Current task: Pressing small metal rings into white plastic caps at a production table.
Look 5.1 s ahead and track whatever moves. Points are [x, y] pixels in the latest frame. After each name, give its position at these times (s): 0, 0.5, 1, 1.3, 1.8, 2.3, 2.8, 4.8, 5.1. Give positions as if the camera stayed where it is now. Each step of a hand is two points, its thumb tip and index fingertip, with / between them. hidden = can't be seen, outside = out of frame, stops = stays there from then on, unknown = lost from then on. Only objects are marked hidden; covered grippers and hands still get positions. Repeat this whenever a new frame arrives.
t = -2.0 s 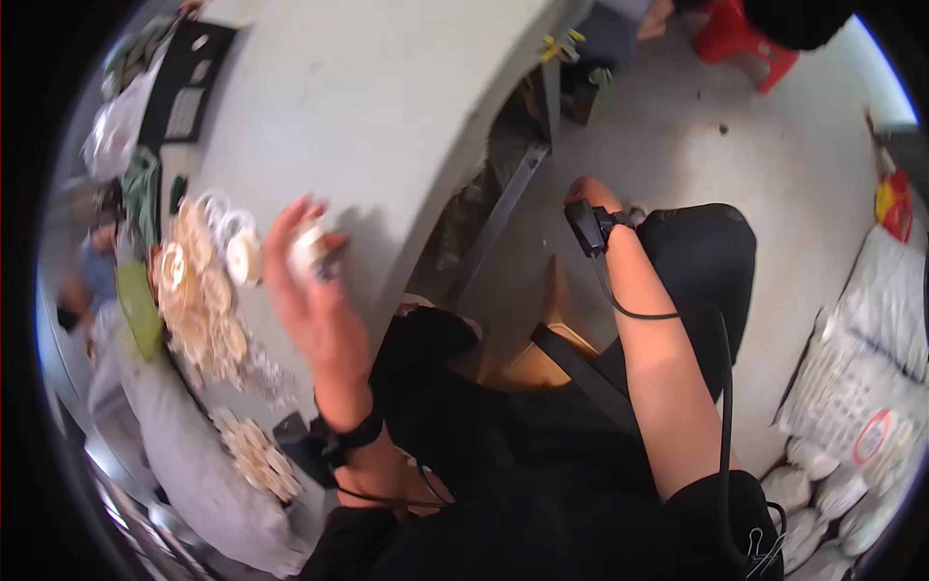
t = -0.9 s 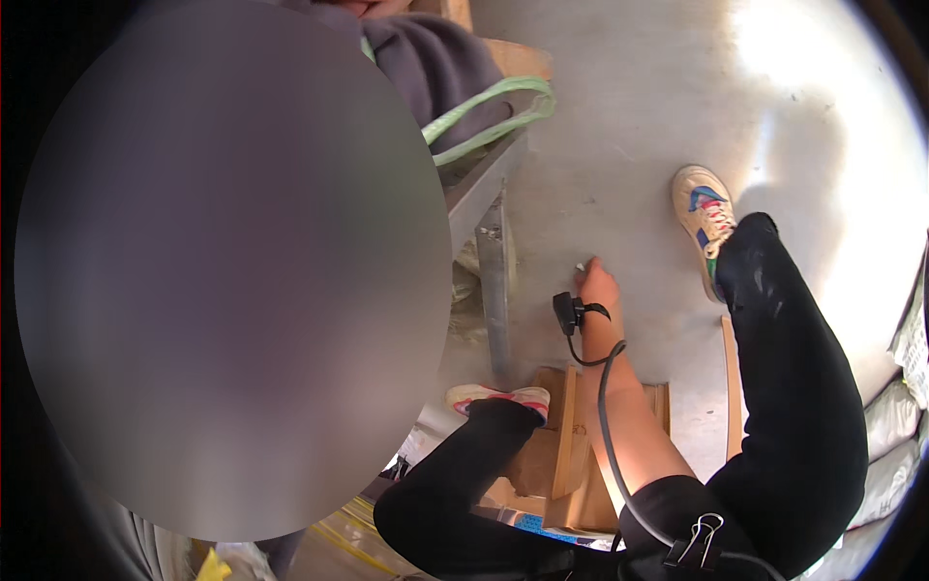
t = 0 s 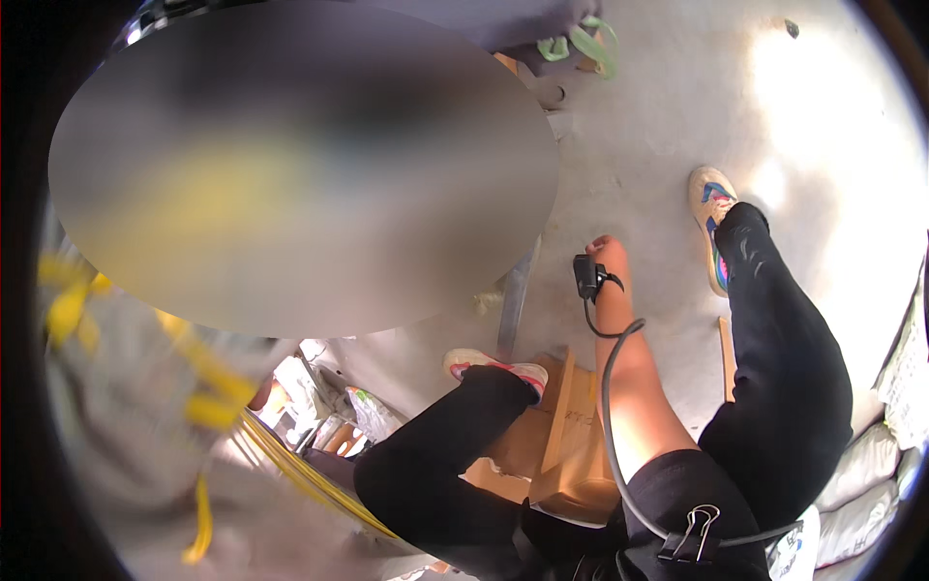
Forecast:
left hand: [306, 520]/[267, 494] [311, 571]/[272, 545] [322, 574]/[280, 541] [305, 564]/[269, 534] outside outside outside outside outside
right hand: [589, 250]/[596, 246] [581, 265]/[590, 257] [566, 235]/[571, 228] [571, 242]/[583, 243] outside outside outside outside outside

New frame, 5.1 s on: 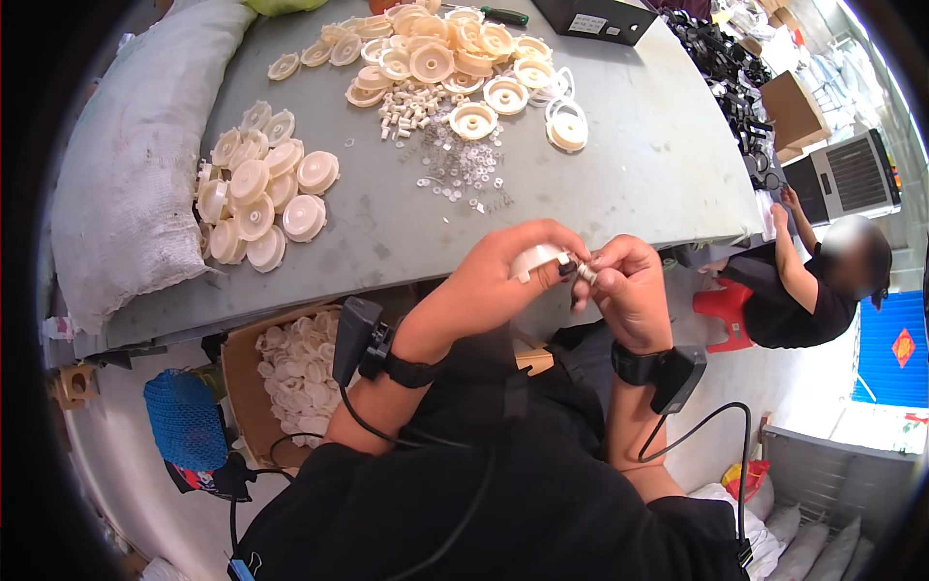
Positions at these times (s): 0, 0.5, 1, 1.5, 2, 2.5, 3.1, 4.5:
white plastic cap: [539, 261] [557, 236] [576, 237] [587, 236] [585, 236] [560, 240] [441, 215] [410, 250]
small white plastic pin: [586, 272] [574, 255] [581, 249] [589, 242] hidden hidden hidden [430, 238]
left hand: [572, 270]/[580, 249] [557, 222]/[560, 213] [596, 259]/[578, 214] [599, 256]/[589, 221] [583, 255]/[582, 231] [553, 251]/[556, 231] [439, 215]/[438, 191] [403, 250]/[411, 205]
right hand: [602, 279]/[598, 269] [586, 268]/[578, 252] [598, 260]/[591, 247] [598, 253]/[599, 243] [598, 247]/[616, 221] [569, 252]/[572, 241] [533, 190]/[533, 182] [440, 243]/[442, 230]

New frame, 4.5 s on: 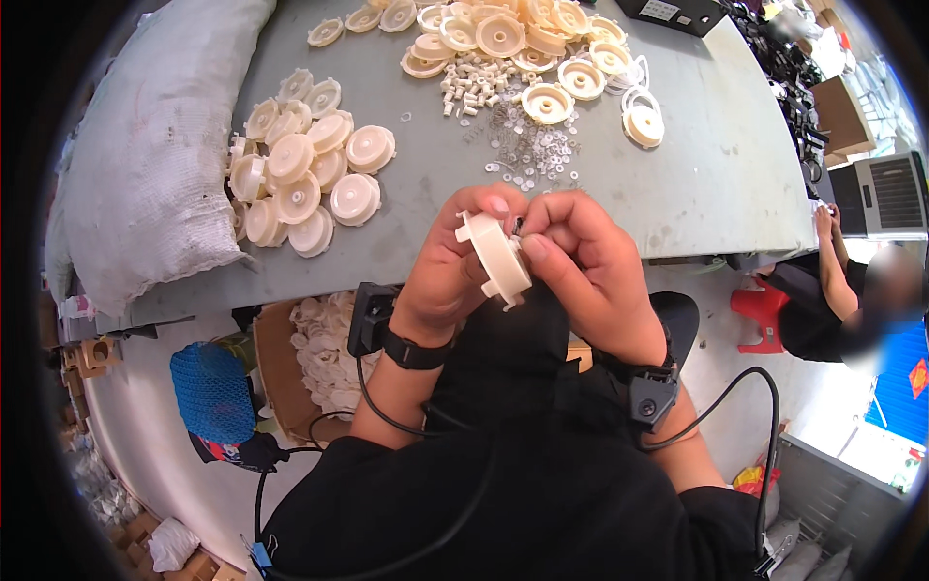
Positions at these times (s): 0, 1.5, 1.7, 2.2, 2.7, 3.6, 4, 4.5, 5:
white plastic cap: [644, 125] [644, 125] [644, 125] [644, 125] [644, 125] [617, 138] [604, 144] [589, 157] [589, 157]
left hand: [487, 258]/[497, 206] [612, 327]/[619, 88] [774, 567]/[854, 479] outside unknown
right hand: [527, 250]/[529, 234] [632, 195]/[634, 192] [619, 237]/[622, 233] [680, 288]/[681, 286] [661, 208]/[661, 201] [615, 159]/[635, 115] [589, 154]/[595, 125] [614, 109]/[611, 99] [541, 156]/[543, 130]

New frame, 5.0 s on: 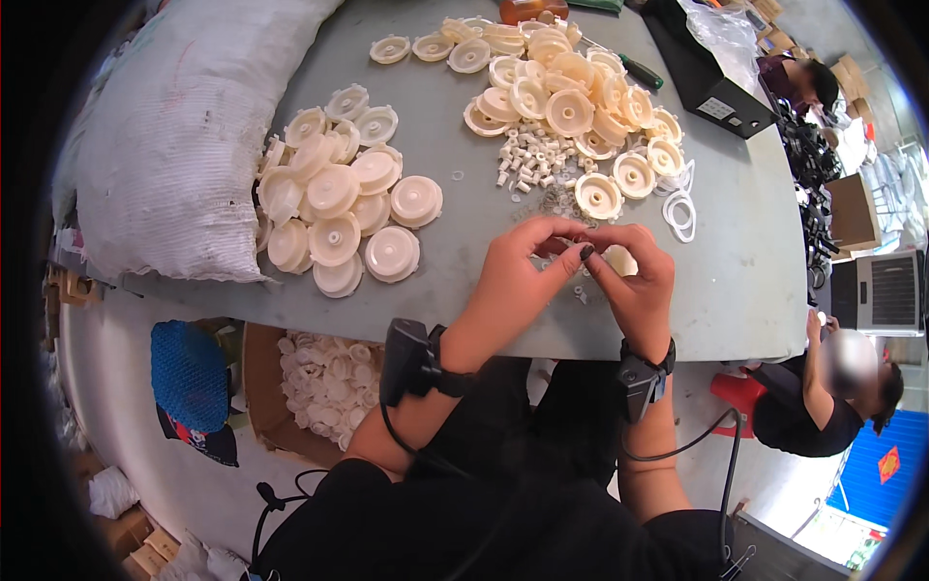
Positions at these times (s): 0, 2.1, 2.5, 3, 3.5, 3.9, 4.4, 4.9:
small white plastic pin: hidden [577, 162] [540, 200] [561, 248] [634, 274] [653, 303] [668, 261] [669, 271]
left hand: [577, 253]/[578, 218] [520, 213]/[521, 198] [518, 201]/[526, 187] [552, 252]/[565, 222] unknown
right hand: [585, 258]/[593, 233] [580, 168]/[587, 165] [552, 210]/[550, 194] [568, 255]/[562, 243] [648, 277]/[645, 269] [664, 314]/[660, 305] [675, 274]/[672, 262] [672, 284]/[670, 272]

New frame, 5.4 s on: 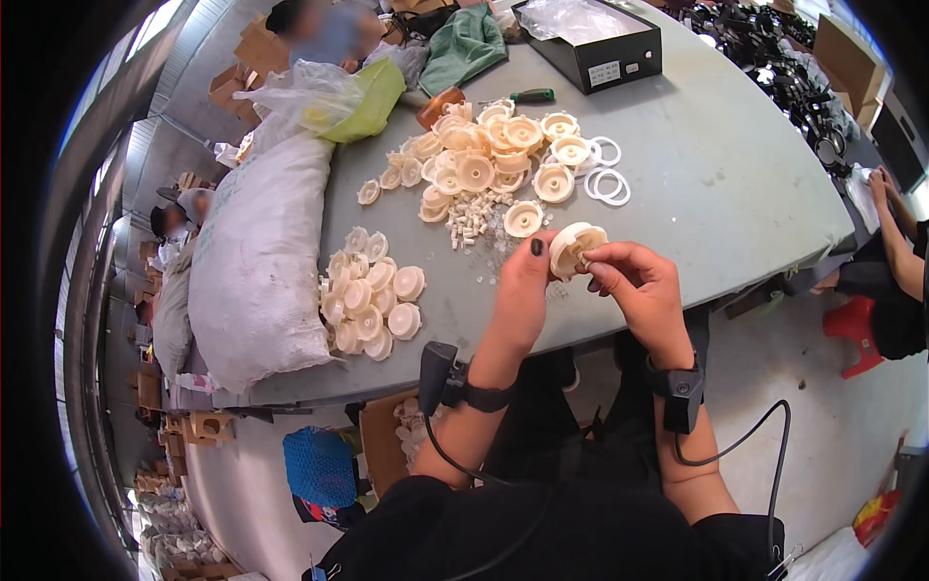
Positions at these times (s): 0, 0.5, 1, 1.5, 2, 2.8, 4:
white plastic cap: [578, 250] [590, 261] [600, 281] [577, 287] [565, 297] [456, 290] [455, 330]
left hand: [552, 246]/[572, 233] [593, 278]/[587, 248] [598, 288]/[608, 272] [576, 293]/[586, 270] [566, 298]/[575, 280] [455, 289]/[455, 272] [447, 335]/[446, 292]
right hand: [597, 268]/[589, 255] [607, 268]/[615, 256] [609, 285]/[624, 273] [673, 347]/[648, 275] unknown

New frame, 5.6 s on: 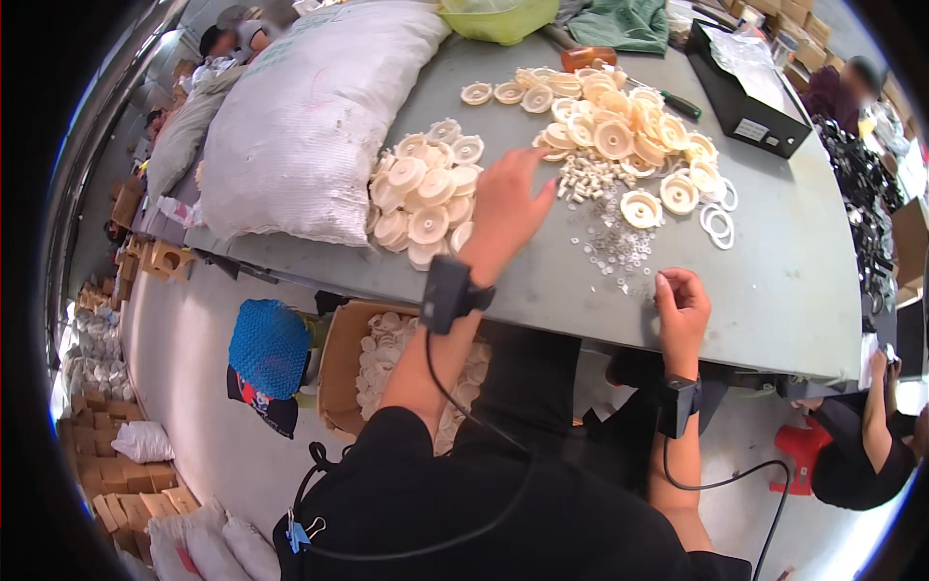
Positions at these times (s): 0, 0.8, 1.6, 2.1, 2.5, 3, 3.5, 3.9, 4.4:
white plastic cap: [614, 139] [593, 148] [578, 204] [568, 287] stops
small white plastic pin: hidden hidden [654, 183] [683, 279] [654, 294] [645, 288] [658, 280] [669, 273] [665, 291]
left hand: [541, 184]/[532, 152] [579, 139]/[577, 129] [567, 190]/[573, 184] [575, 271]/[576, 254] [644, 303]/[654, 284] [634, 299]/[644, 283] [640, 296]/[650, 278] [656, 285]/[663, 268] [657, 292]/[668, 271]
right hand: [664, 279]/[665, 278] [660, 268]/[661, 265] [655, 191]/[654, 186] [683, 288]/[681, 280] [671, 292]/[671, 280] [655, 300]/[658, 287] [673, 291]/[673, 287] stops

